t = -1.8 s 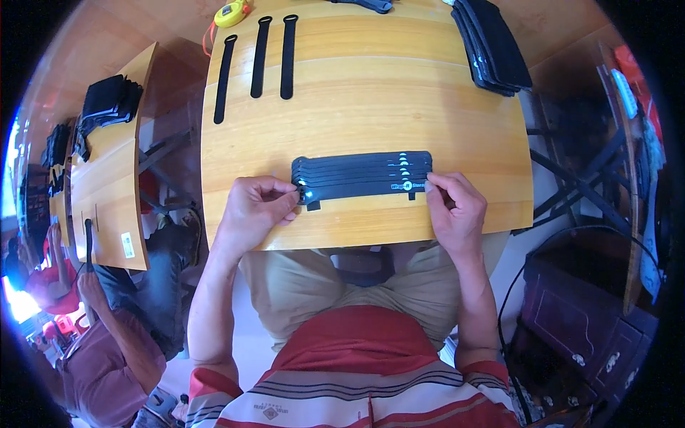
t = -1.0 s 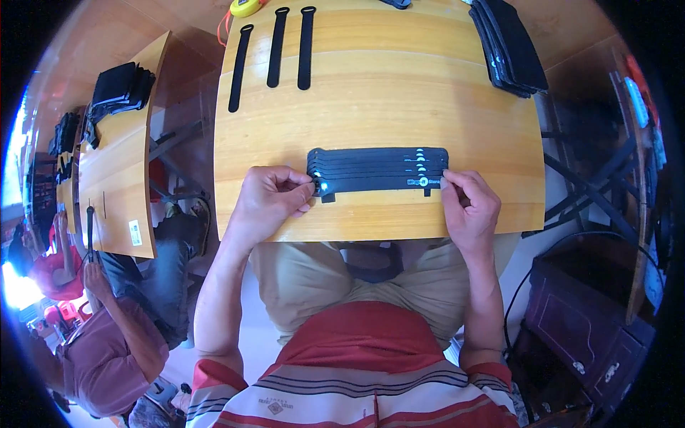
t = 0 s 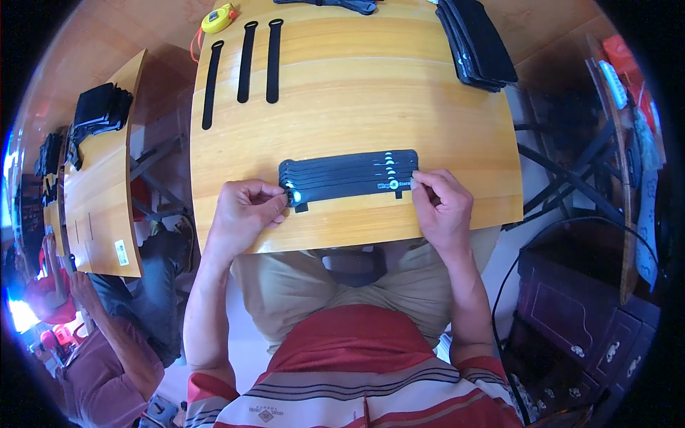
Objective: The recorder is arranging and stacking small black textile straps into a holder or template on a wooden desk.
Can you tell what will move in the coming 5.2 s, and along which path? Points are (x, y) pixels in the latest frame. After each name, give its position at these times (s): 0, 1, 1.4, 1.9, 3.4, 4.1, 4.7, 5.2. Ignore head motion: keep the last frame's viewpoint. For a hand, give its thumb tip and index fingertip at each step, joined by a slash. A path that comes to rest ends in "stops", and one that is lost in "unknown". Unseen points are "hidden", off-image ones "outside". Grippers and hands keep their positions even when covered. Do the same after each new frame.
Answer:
black hook-and-loop strap: (273, 61) (273, 61) (273, 61) (273, 61) (353, 284) (343, 232) (351, 196) (352, 190)
left hand: (285, 198)/(286, 197) (286, 197)/(282, 195) (308, 206)/(306, 182) (309, 234)/(295, 185) (326, 266)/(327, 246) (292, 242)/(297, 241) (290, 198)/(291, 197) (289, 195)/(288, 197)
right hand: (417, 184)/(417, 175) (416, 182)/(416, 174) (412, 180)/(413, 171) (387, 211)/(401, 178) (386, 286)/(396, 287) (409, 218)/(410, 207) (417, 189)/(418, 179) (420, 182)/(418, 172)

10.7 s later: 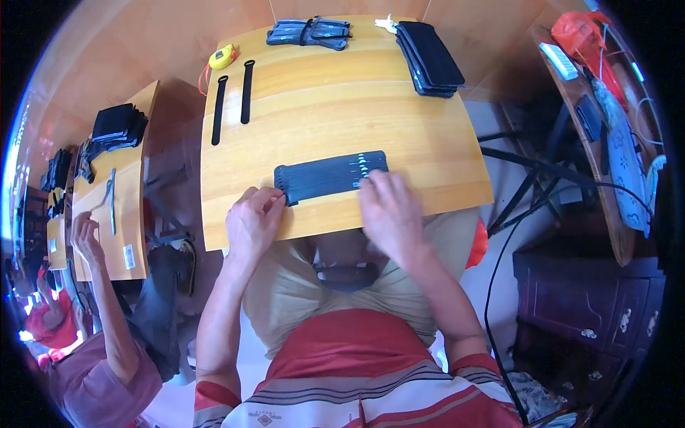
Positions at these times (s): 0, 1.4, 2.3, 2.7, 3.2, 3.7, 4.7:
black hook-and-loop strap: (246, 92) (246, 92) (249, 88) (298, 90) (318, 250) (342, 219) (336, 196)
left hand: (279, 201)/(276, 196) (306, 234)/(296, 197) (274, 240)/(268, 226) (269, 244)/(264, 234) (291, 245)/(279, 219) (326, 258)/(320, 246) (287, 207)/(289, 210)
right hand: (367, 198)/(368, 184) (357, 223)/(362, 193) (258, 126)/(259, 117) (305, 107)/(307, 107) (384, 229)/(383, 228) (400, 208)/(393, 195) (397, 186)/(394, 177)

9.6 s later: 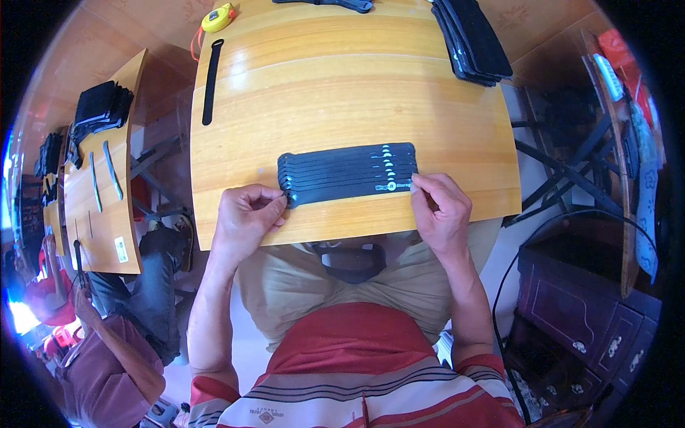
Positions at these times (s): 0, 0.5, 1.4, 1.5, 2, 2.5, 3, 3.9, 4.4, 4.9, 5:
black hook-and-loop strap: (211, 82) (211, 82) (211, 82) (211, 82) (211, 82) (211, 82) (211, 82) (215, 182) (238, 277) (309, 315) (320, 310)
left hand: (284, 199)/(285, 200) (283, 198)/(285, 200) (284, 198)/(285, 199) (284, 197)/(285, 199) (281, 198)/(275, 193) (337, 232)/(323, 185) (280, 225)/(269, 181) (261, 242)/(240, 215) (275, 287)/(274, 278) (315, 301)/(308, 291) (317, 304)/(315, 292)
right hand: (417, 187)/(416, 178) (417, 188)/(415, 178) (415, 185)/(413, 177) (415, 185)/(413, 177) (413, 185)/(411, 176) (364, 205)/(368, 183) (389, 212)/(399, 181) (381, 221)/(391, 199) (287, 300)/(279, 295) (329, 301)/(329, 294) (359, 285)/(359, 277)

